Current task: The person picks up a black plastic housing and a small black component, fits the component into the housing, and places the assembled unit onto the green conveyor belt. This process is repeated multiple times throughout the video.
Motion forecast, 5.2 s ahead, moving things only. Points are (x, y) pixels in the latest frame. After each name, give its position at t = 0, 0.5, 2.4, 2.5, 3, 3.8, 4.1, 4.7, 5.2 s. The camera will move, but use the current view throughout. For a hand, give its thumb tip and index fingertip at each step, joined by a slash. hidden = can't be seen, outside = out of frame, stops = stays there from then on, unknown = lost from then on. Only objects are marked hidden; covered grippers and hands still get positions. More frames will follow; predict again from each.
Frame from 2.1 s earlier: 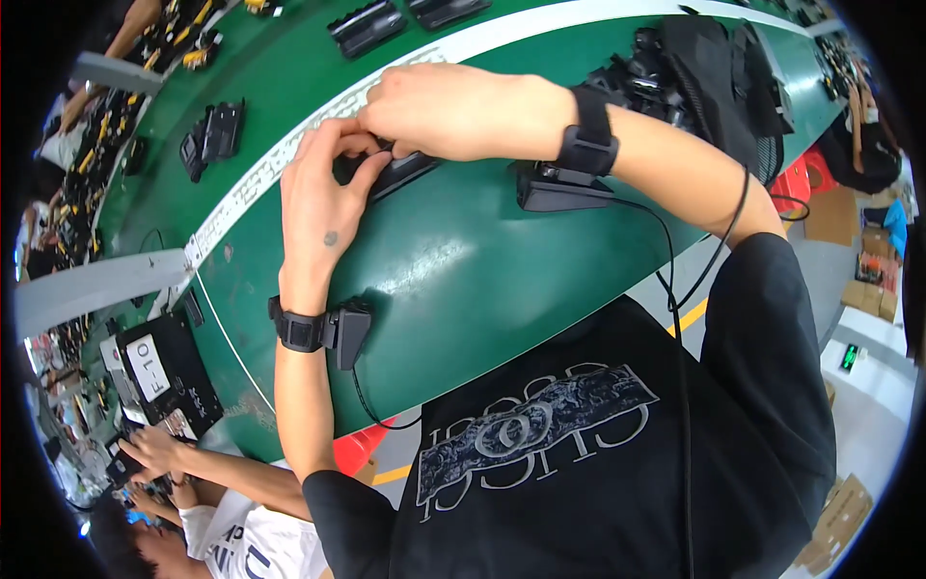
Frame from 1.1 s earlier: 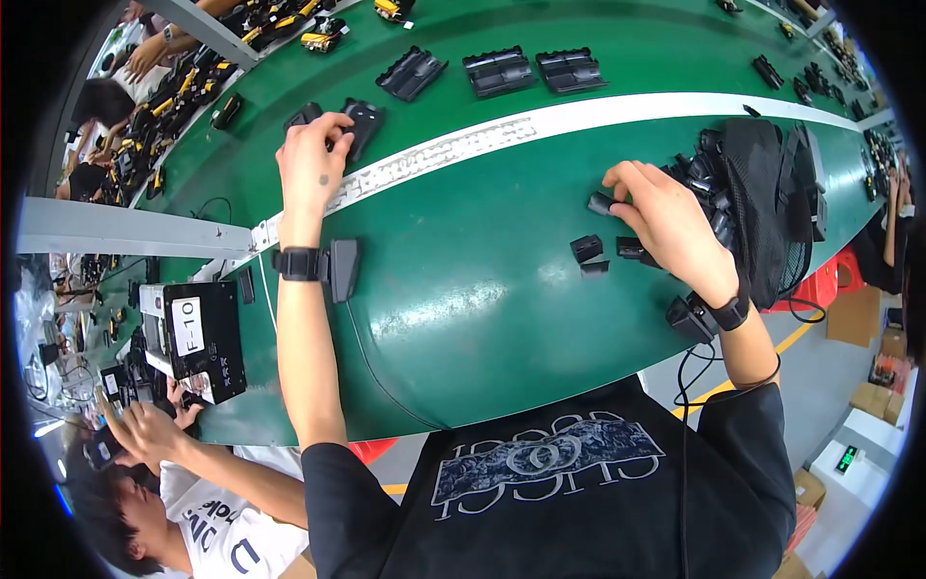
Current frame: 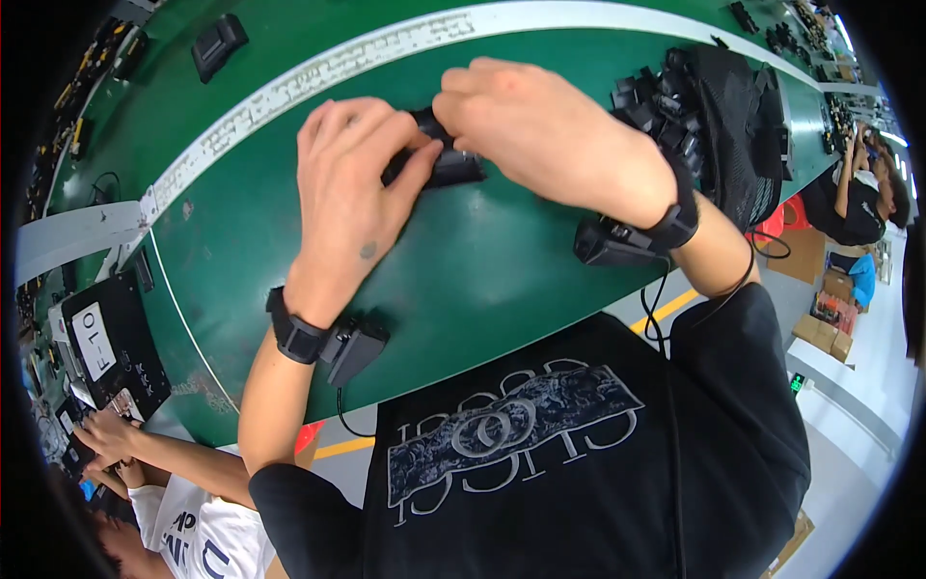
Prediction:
black plastic housing: (434, 149) (451, 161) outside stops
black plastic housing: (218, 46) (218, 46) (319, 120) (346, 120) (404, 159) (418, 148) (421, 147) (420, 122) (289, 9)
black plastic housing: hidden hidden hidden hidden hidden (119, 166) (119, 166) (119, 166) (204, 135)
small black component: hidden hidden (491, 159) (487, 162) (469, 136) hidden hidden hidden hidden
left hand: (426, 145)/(414, 137) (425, 147)/(413, 137) (329, 130)/(296, 99) (371, 155)/(352, 127) (390, 186)/(391, 146) (418, 193)/(414, 133) (415, 190)/(418, 143) (411, 167)/(416, 122) (168, 110)/(146, 91)
right hand: (470, 132)/(465, 122) (467, 130)/(460, 120) (499, 170)/(496, 153) (501, 160)/(498, 145) (489, 133)/(486, 120) (445, 141)/(447, 127) (446, 135)/(445, 120) (473, 125)/(470, 98) (574, 172)/(573, 140)

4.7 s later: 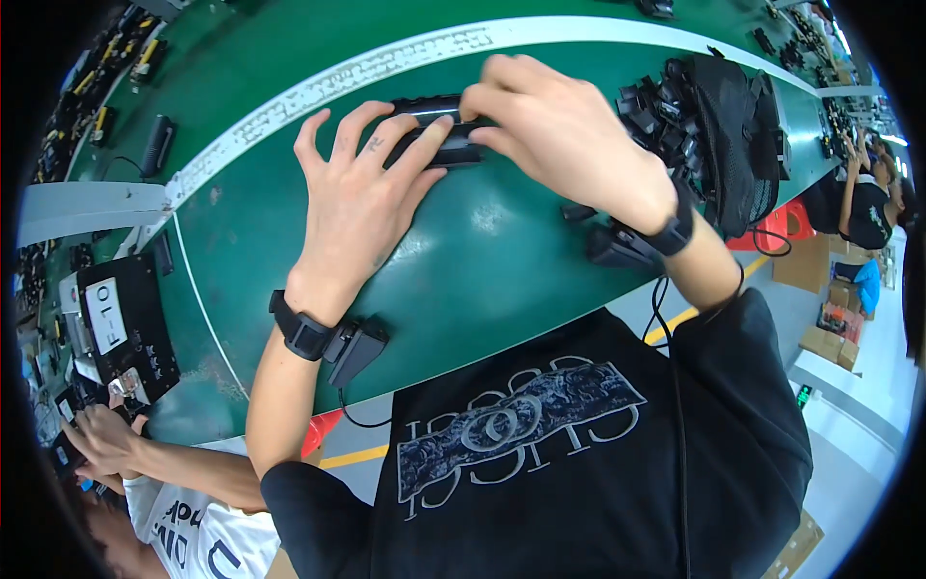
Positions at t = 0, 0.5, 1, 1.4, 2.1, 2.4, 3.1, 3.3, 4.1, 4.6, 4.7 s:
black plastic housing: (434, 133) (311, 24) stops
black plastic housing: (158, 145) (244, 122) (375, 112) (482, 159) (460, 154) (463, 153) (443, 159) stops
small black component: hidden (581, 164) (538, 157) (493, 152) (522, 132) (531, 125) (527, 132) (500, 138) (470, 162) hidden hidden
left hand: (428, 171)/(433, 129) (192, 112)/(172, 92) (355, 152)/(360, 112) (449, 207)/(445, 145) (455, 206)/(440, 152) (459, 208)/(442, 153) (461, 212)/(445, 159) (462, 208)/(449, 152) (461, 207)/(457, 149) (459, 204)/(457, 157) (454, 205)/(455, 158)
right hand: (485, 132)/(482, 107) (578, 177)/(575, 147) (542, 163)/(533, 146) (503, 154)/(503, 140) (551, 150)/(535, 132) (542, 134)/(529, 117) (547, 133)/(546, 112) (518, 141)/(522, 124) (497, 160)/(498, 145) (487, 156)/(486, 144) (484, 159)/(480, 147)

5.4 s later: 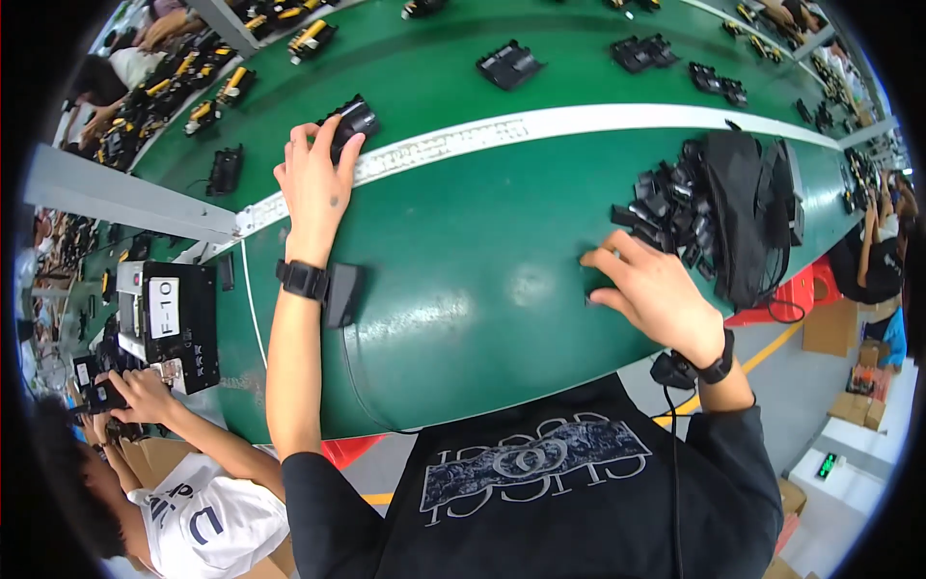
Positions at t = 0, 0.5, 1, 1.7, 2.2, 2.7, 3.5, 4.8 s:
black plastic housing: (349, 124) (527, 62) stops
black plastic housing: (224, 169) (229, 157) (449, 178) (497, 230) (499, 223) (309, 130) (413, 79) (413, 79)
black plastic housing: hidden hidden hidden hidden hidden (201, 190) hidden (464, 197)
small black component: (592, 295) (579, 269) (576, 237) hidden hidden hidden hidden hidden
left hand: (357, 141)/(336, 118) (240, 165)/(230, 153) (429, 216)/(414, 160) (492, 276)/(501, 228) (490, 264)/(502, 223) (334, 150)/(316, 123) (218, 174)/(216, 170) (442, 245)/(432, 198)
right hand: (597, 290)/(591, 262) (584, 276)/(586, 266) (587, 237)/(597, 228) (518, 240)/(529, 229) (521, 229)/(523, 218) (625, 218)/(619, 185) (614, 218)/(616, 202) (569, 224)/(568, 205)

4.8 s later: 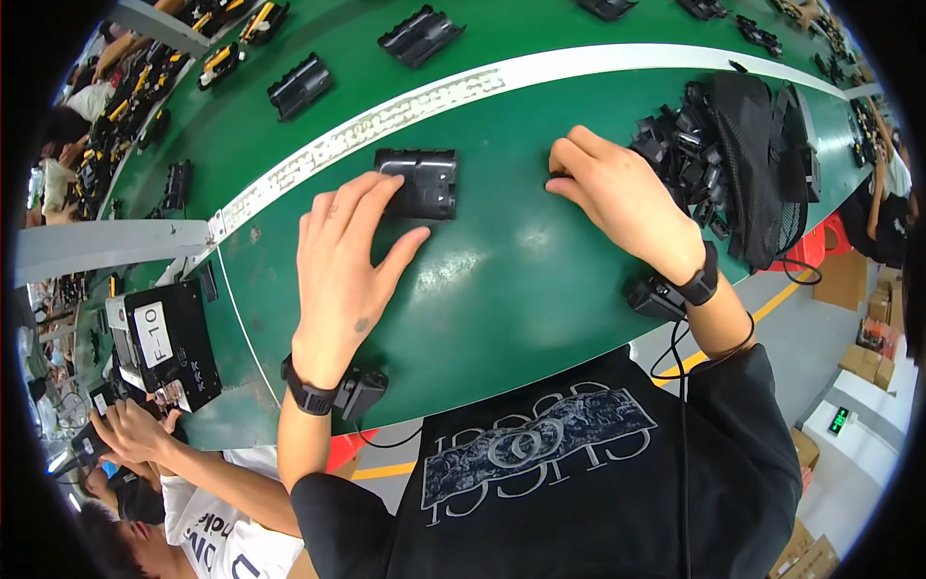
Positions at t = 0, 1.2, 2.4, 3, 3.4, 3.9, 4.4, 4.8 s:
black plastic housing: (417, 184) (414, 194) (238, 112) stops
black plastic housing: (175, 185) (175, 185) (205, 150) (344, 186) (346, 198) (346, 213) (385, 197) (341, 146)
left hand: (415, 226)/(396, 178) (459, 230)/(451, 187) (217, 159)/(207, 149) (385, 214)/(380, 184) (409, 230)/(400, 178) (416, 233)/(420, 184) (418, 213)/(423, 166) (295, 111)/(264, 81)
right hand: (559, 186)/(556, 164) (475, 185)/(479, 176) (658, 155)/(664, 144) (503, 195)/(487, 184) (486, 171)/(488, 155) (444, 185)/(445, 172) (459, 174)/(449, 150) (618, 185)/(614, 159)

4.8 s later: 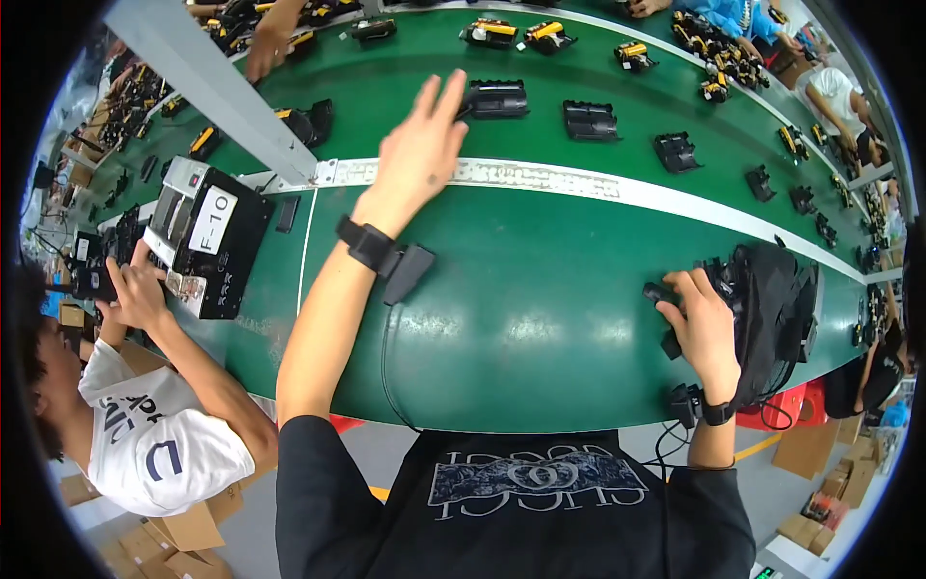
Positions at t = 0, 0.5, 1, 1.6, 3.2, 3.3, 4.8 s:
black plastic housing: (615, 154) (659, 78) stops
black plastic housing: (311, 123) (367, 107) (589, 260) (602, 247) (598, 66) stops
small black component: (658, 294) (644, 280) (620, 267) hidden hidden hidden hidden
small black component: hidden hidden hidden hidden (702, 278) (695, 279) (642, 284)
yellow and black device: hidden hidden (354, 112) (354, 112) (335, 90) (335, 91) (384, 75)
left hand: (448, 120)/(440, 79) (352, 125)/(344, 123) (531, 268)/(521, 252) (536, 288)/(552, 241) (327, 113)/(333, 91) (327, 114)/(333, 93) (388, 96)/(369, 62)
right hand: (664, 299)/(669, 278) (652, 287)/(656, 276) (622, 274)/(629, 263) (574, 273)/(585, 263) (703, 295)/(712, 287) (698, 295)/(708, 286) (653, 290)/(662, 286)

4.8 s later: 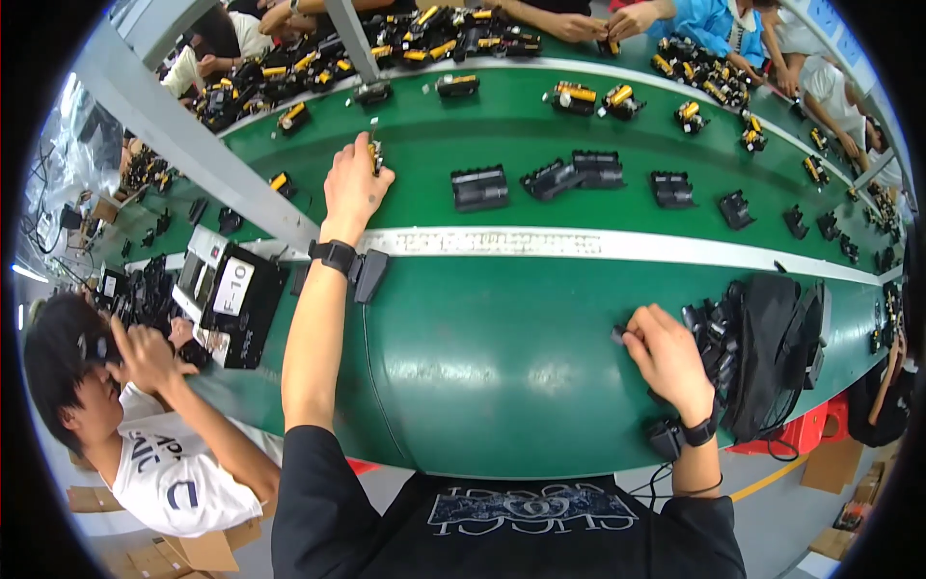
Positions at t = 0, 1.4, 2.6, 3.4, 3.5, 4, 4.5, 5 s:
small black component: (619, 334) (612, 334) (609, 337) (607, 335) (612, 333) (603, 333) (601, 331) (599, 326)
yellow and black device: (373, 155) (341, 134) (292, 141) (265, 150) (278, 147) (278, 147) (278, 147) hidden
left hand: (382, 170)/(364, 138) (304, 165)/(299, 148) (278, 145)/(298, 157) (293, 159)/(278, 155) (303, 161)/(293, 151) (292, 197)/(287, 197) (293, 189)/(290, 193) (369, 184)/(374, 169)
right hand: (631, 338)/(639, 334) (622, 341)/(631, 335) (620, 341)/(632, 337) (621, 341)/(630, 338) (623, 339)/(633, 335) (611, 340)/(623, 335) stops

